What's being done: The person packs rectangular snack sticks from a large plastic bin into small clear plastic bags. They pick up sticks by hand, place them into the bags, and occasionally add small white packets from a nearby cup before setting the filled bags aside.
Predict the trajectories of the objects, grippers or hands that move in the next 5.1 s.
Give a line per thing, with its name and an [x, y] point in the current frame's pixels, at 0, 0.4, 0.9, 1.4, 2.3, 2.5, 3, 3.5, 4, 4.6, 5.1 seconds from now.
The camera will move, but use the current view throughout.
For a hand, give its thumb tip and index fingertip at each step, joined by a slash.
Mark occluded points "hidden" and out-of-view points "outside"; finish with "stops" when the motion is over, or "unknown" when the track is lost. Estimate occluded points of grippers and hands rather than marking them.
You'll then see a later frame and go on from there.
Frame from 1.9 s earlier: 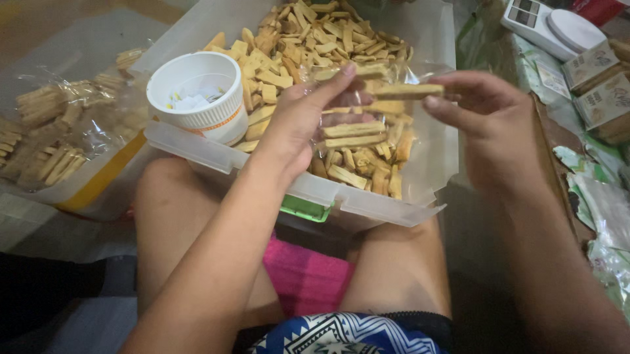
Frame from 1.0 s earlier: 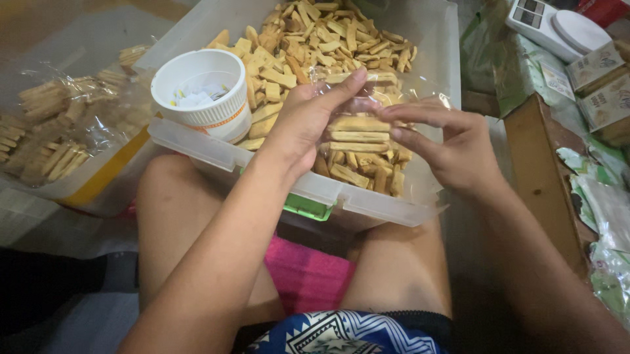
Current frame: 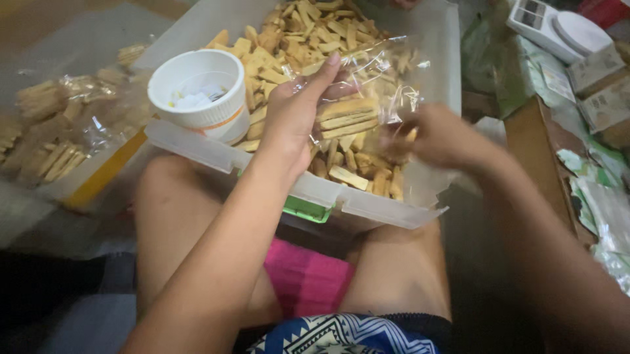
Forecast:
clear plastic bag of snack sticks: [354, 93] [353, 97] [355, 96] [361, 95] [361, 115] [353, 100] [354, 103] [355, 101] [355, 96] stops
golden snack stick: [346, 109] [346, 114] [350, 112] [353, 113] [355, 129] [346, 114] [347, 119] [347, 117] stops
golden snack stick: hidden [358, 186] [483, 73] [447, 86] [359, 118] [345, 104] [347, 109] [347, 107] stops
golden snack stick: hidden hidden hidden hidden hidden hidden hidden [365, 190] [464, 101] [471, 75] [471, 81]
left hand: [335, 62]/[346, 75] [334, 62]/[346, 76] [335, 63]/[347, 74] [343, 62]/[353, 69] [357, 80]/[364, 90] [334, 66]/[347, 73] [336, 66]/[349, 81] [338, 68]/[349, 83] [335, 64]/[349, 78] [339, 65]/[351, 81] [334, 63]/[350, 74]
right hand: [391, 147]/[389, 139] [374, 194]/[369, 187] [480, 101]/[485, 84] [462, 96]/[465, 78] [405, 126]/[407, 103] [420, 114]/[418, 102] [373, 216]/[358, 205] [387, 196]/[363, 186] [470, 113]/[467, 100] [485, 92]/[490, 76] [490, 92]/[487, 85]

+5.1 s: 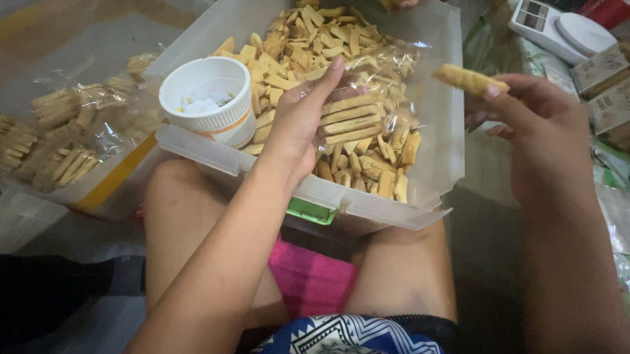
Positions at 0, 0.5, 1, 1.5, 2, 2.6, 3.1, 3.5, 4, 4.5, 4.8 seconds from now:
clear plastic bag of snack sticks: [359, 96] [364, 108] [365, 110] [369, 117] [373, 119] [377, 116] [376, 119] [378, 116] [362, 92] [357, 93] [363, 94]
golden snack stick: [350, 114] [356, 125] [355, 126] [359, 131] [365, 135] [368, 131] [368, 133] [369, 133] [352, 107] [349, 109] [353, 112]
golden snack stick: [349, 103] [355, 114] [358, 115] [363, 121] [370, 124] [373, 119] [376, 123] [376, 122] [354, 96] [352, 97] [356, 101]
golden snack stick: [471, 81] [423, 92] [409, 97] [382, 103] [379, 104] [383, 94] [382, 101] [381, 99] [347, 72] [342, 73] [349, 77]
left hand: [335, 65]/[352, 75] [351, 73]/[364, 86] [354, 76]/[368, 88] [364, 82]/[372, 96] [372, 89]/[381, 99] [373, 90]/[382, 100] [374, 92]/[381, 103] [375, 89]/[383, 92] [340, 64]/[353, 79] stops
right hand: [490, 92]/[487, 85] [438, 106]/[440, 87] [434, 116]/[438, 97] [399, 120]/[409, 102] [407, 113]/[423, 110] [412, 108]/[428, 105] [409, 114]/[423, 111] [407, 115]/[421, 107] [434, 67]/[424, 62] [362, 96]/[350, 86] [454, 54]/[450, 51]

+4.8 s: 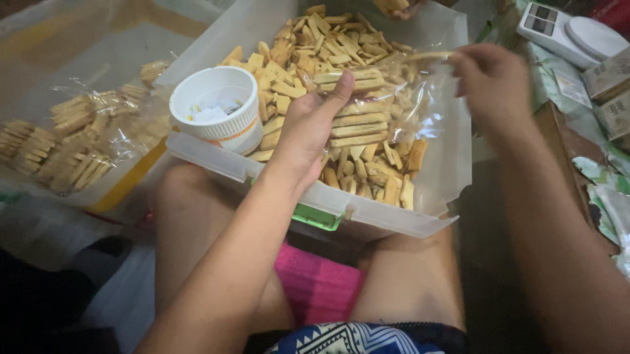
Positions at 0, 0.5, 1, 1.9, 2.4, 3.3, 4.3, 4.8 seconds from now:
thick uneven snack stick: [431, 57] [503, 52] [496, 59] [378, 197] hidden hidden hidden hidden
golden snack stick: hidden hidden hidden hidden [379, 179] [463, 85] [367, 96] hidden
left hand: [344, 77]/[358, 85] [337, 73]/[360, 82] [334, 71]/[359, 82] [328, 71]/[353, 81] [326, 71]/[352, 81] [343, 76]/[369, 88] [346, 74]/[363, 85] [328, 71]/[350, 86]
right hand: [460, 61]/[456, 58] [545, 58]/[530, 49] [526, 63]/[520, 51] [392, 205]/[382, 195] [398, 188]/[391, 181] [490, 91]/[488, 84] [441, 111]/[438, 98] [368, 152]/[370, 129]

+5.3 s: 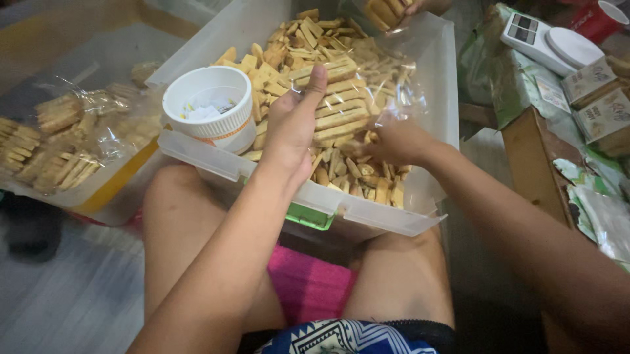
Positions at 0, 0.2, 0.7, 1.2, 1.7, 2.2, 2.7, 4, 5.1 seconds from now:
clear plastic bag of snack sticks: [351, 95] [345, 91] [345, 86] [357, 103] [361, 105] [368, 115] [367, 112] [354, 92] [368, 122]
pale flat snack stick: hidden hidden [448, 97] [437, 79] [468, 93] [420, 107] [432, 100] hidden hidden
left hand: [317, 70]/[335, 82] [312, 64]/[334, 79] [305, 60]/[327, 72] [330, 75]/[350, 91] [334, 75]/[352, 88] [346, 82]/[367, 92] [345, 80]/[362, 99] [316, 67]/[340, 83] [348, 85]/[368, 102]
right hand: [364, 151]/[363, 134] [403, 107]/[398, 86] [451, 101]/[452, 92] [447, 89]/[446, 79] [481, 92]/[481, 82] [436, 120]/[445, 103] [446, 110]/[455, 95] [429, 12]/[427, 14] [440, 124]/[447, 103]

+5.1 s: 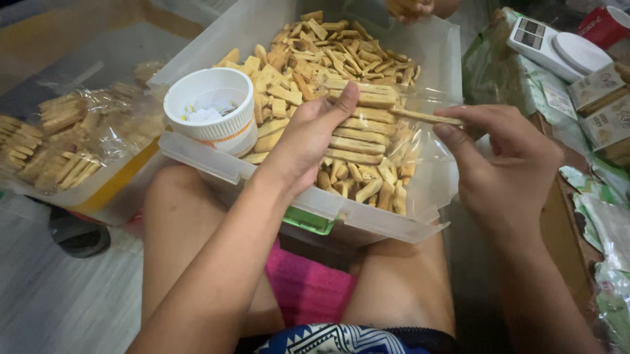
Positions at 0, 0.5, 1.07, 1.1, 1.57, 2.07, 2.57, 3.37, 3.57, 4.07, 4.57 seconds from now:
clear plastic bag of snack sticks: [371, 123] [377, 133] [382, 133] [382, 134] [378, 136] [363, 111] [383, 93] [369, 111] [370, 111] [387, 98] [383, 98]
thin snack stick: [426, 117] [399, 121] [391, 122] [392, 121] [384, 123] hidden hidden hidden hidden hidden hidden
left hand: [351, 86]/[372, 104] [366, 96]/[379, 114] [372, 98]/[387, 115] [372, 98]/[387, 114] [367, 101]/[381, 113] [345, 96]/[358, 93] [332, 99]/[342, 90] [334, 97]/[342, 96] [336, 98]/[345, 93] [331, 105]/[333, 96] [336, 97]/[343, 90]
right hand: [443, 127]/[451, 106] [414, 126]/[421, 118] [415, 130]/[425, 122] [416, 130]/[427, 123] [411, 133]/[417, 129] [295, 9]/[302, 6] [231, 118]/[214, 121] [212, 93]/[191, 82] [213, 93]/[184, 76] [212, 110]/[201, 100] [219, 121]/[214, 113]

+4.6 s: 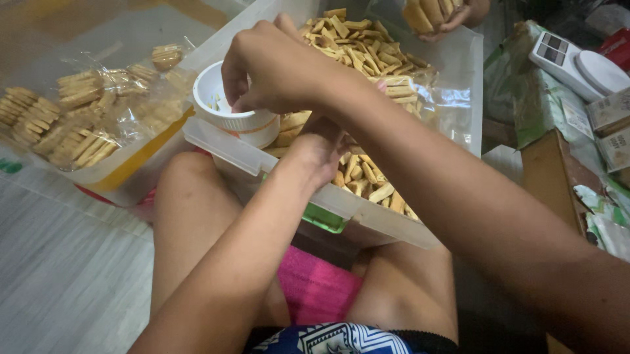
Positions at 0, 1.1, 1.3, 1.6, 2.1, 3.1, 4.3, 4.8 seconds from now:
clear plastic bag of snack sticks: [408, 103] [410, 103] [409, 101] [410, 102] [410, 103] [413, 105] [395, 115] [398, 119]
small white packet: hidden hidden hidden hidden hidden [238, 60] [470, 109] [522, 88]
left hand: [363, 97]/[368, 91] [357, 95]/[365, 97] [352, 98]/[353, 93] [353, 99]/[358, 94] [355, 100]/[360, 96] [362, 105]/[365, 97] [377, 89]/[386, 93] [382, 91]/[389, 100]
right hand: [244, 111]/[240, 103] [241, 106]/[240, 90] [242, 109]/[243, 93] [244, 109]/[244, 98] [244, 104]/[243, 96] [233, 76]/[246, 46] [480, 122]/[483, 109] [525, 109]/[520, 95]

